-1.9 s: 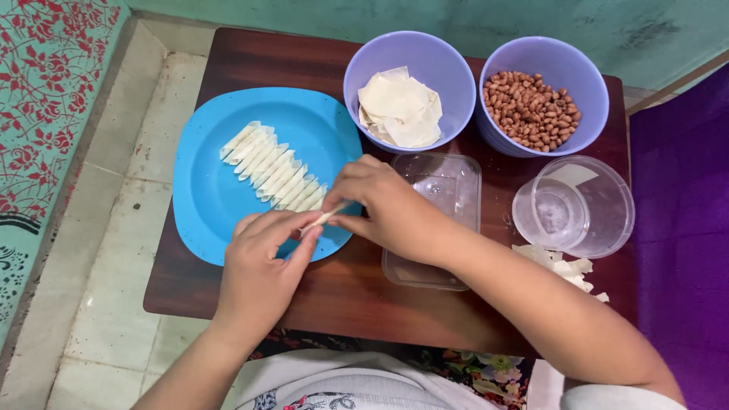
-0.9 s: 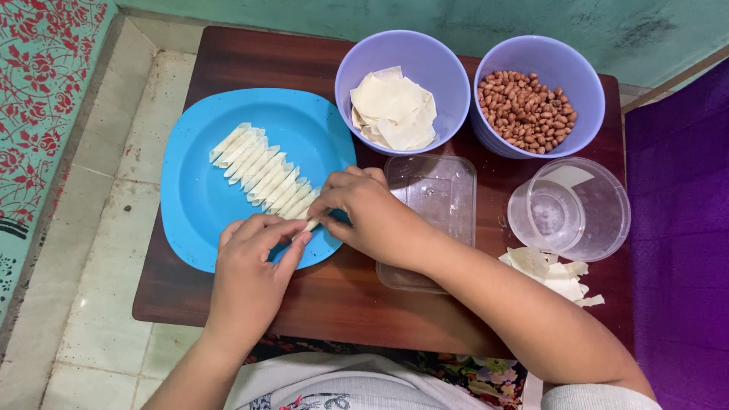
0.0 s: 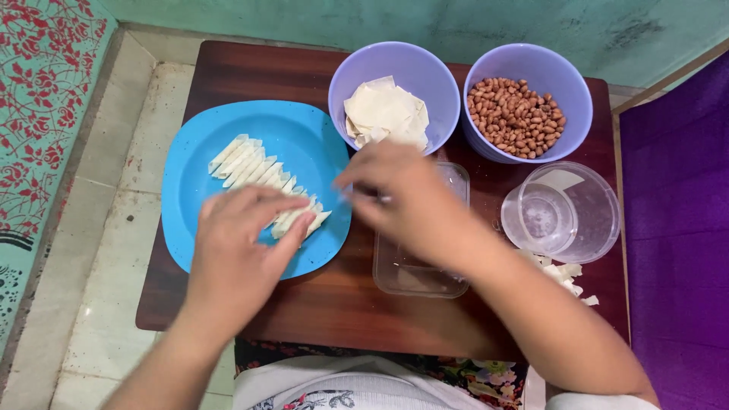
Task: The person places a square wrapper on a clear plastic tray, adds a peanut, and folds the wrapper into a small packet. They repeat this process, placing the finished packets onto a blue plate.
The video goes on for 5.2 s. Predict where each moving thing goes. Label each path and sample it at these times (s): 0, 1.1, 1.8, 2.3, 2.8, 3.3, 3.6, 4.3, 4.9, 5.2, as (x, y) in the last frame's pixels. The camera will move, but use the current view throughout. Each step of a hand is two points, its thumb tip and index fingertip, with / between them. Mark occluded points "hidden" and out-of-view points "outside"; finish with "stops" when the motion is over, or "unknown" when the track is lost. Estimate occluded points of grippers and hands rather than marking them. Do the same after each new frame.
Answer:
square white pastry wrapper: hidden (396, 93) (444, 151) (425, 238) (429, 246) (427, 245) (425, 243) (432, 245) stops
left hand: (308, 224)/(305, 206) (379, 106)/(379, 106) (426, 166)/(436, 97) (407, 237)/(427, 205) (417, 247)/(421, 211) (403, 248)/(421, 226) (419, 258)/(417, 248) (434, 273)/(434, 262) (495, 98)/(494, 104) (499, 102)/(495, 103)
right hand: (348, 202)/(339, 190) (411, 113)/(418, 107) (461, 154)/(465, 148) (446, 242)/(433, 221) (457, 246)/(444, 228) (451, 266)/(449, 273) (443, 271)/(442, 256) (477, 257)/(471, 240) (519, 107)/(533, 100) (515, 119)/(520, 112)

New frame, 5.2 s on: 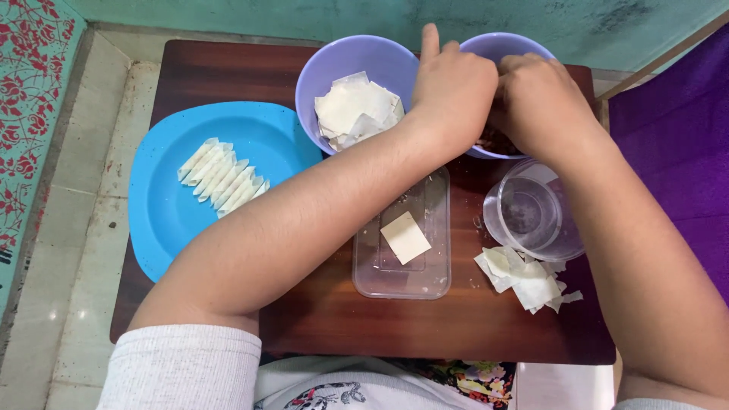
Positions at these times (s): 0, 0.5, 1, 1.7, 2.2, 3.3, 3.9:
left hand: (472, 93)/(469, 94) (479, 100)/(482, 94) (405, 264)/(410, 247) (391, 257)/(401, 226) (386, 267)/(397, 236) (400, 257)/(402, 249) (401, 257)/(404, 249)
right hand: (487, 109)/(492, 102) (509, 108)/(508, 97) (420, 259)/(420, 246) (408, 265)/(408, 250) (409, 265)/(409, 250) (418, 274)/(419, 260) (416, 268)/(416, 255)

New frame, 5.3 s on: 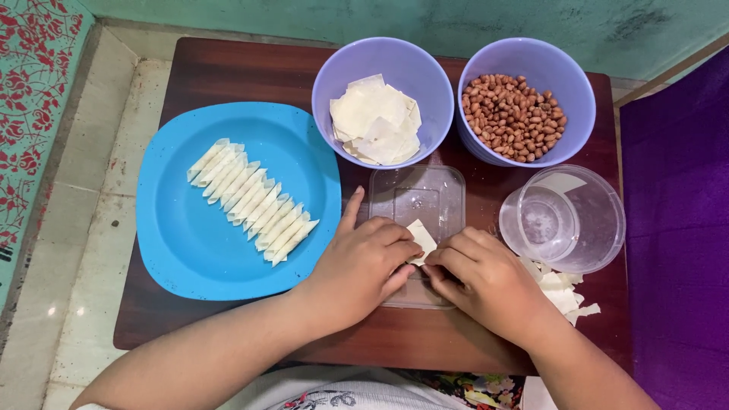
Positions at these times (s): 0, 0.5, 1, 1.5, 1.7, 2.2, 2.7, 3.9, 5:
left hand: (410, 269)/(416, 251) (410, 263)/(414, 253) (410, 261)/(411, 254) (409, 259)/(409, 252) (411, 256)/(409, 250) (411, 255)/(411, 247) (413, 253)/(405, 249) (415, 248)/(407, 241) (419, 240)/(404, 236)
right hand: (432, 274)/(433, 265) (430, 271)/(434, 261) (426, 268)/(429, 258) (426, 264)/(427, 256) (426, 263)/(427, 255) (425, 264)/(427, 252) (423, 262)/(425, 254) (422, 260)/(421, 247) (422, 251)/(421, 240)

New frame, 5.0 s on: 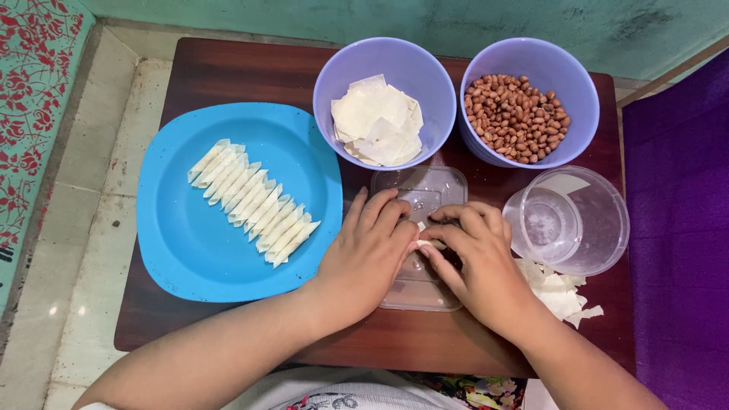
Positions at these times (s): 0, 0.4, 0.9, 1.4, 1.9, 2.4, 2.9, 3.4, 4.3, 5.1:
left hand: (421, 239)/(407, 235) (421, 252)/(409, 235) (419, 250)/(411, 235) (418, 250)/(415, 233) (420, 248)/(413, 233) (421, 248)/(416, 234) (419, 249)/(416, 234) (419, 251)/(417, 236) stops
right hand: (425, 250)/(423, 239) (425, 250)/(426, 238) (425, 250)/(424, 242) (427, 249)/(425, 242) (426, 253)/(431, 245) (429, 249)/(431, 243) (472, 250)/(474, 232) (536, 210)/(542, 237) (456, 266)/(440, 238) (450, 267)/(420, 237)

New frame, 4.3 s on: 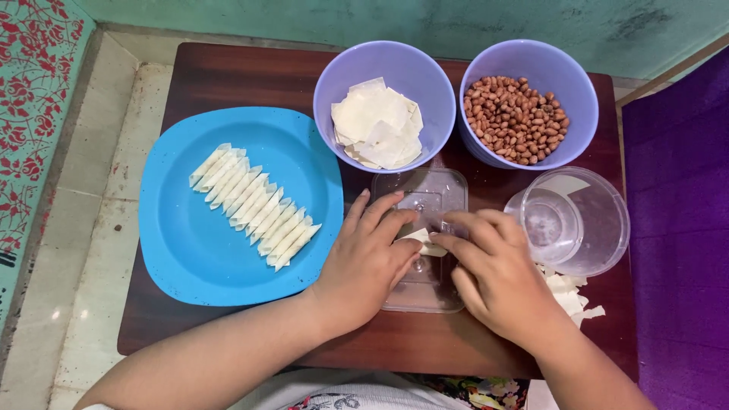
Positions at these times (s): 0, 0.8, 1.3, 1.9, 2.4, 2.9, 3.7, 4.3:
left hand: (416, 257)/(414, 246) (414, 256)/(413, 245) (413, 257)/(409, 247) (411, 251)/(409, 239) (412, 248)/(405, 235) (415, 243)/(407, 233) (416, 242)/(411, 231) (417, 242)/(413, 225)
right hand: (455, 268)/(438, 239) (449, 268)/(418, 239) (422, 265)/(423, 249) (423, 254)/(421, 247) (423, 253)/(421, 243) (424, 250)/(425, 237) stops

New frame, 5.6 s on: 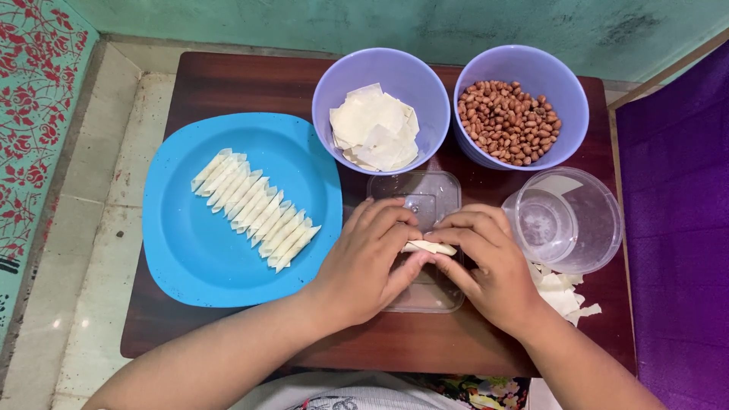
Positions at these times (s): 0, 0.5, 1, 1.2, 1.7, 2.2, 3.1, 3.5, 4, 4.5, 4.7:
right hand: (427, 252)/(426, 235) (428, 252)/(429, 236) (428, 249)/(428, 234) (421, 257)/(430, 222) (429, 250)/(433, 229) (430, 247)/(432, 241) (431, 251)/(428, 232) (431, 250)/(434, 223) (429, 252)/(431, 230) (424, 256)/(424, 235) (428, 253)/(425, 245)

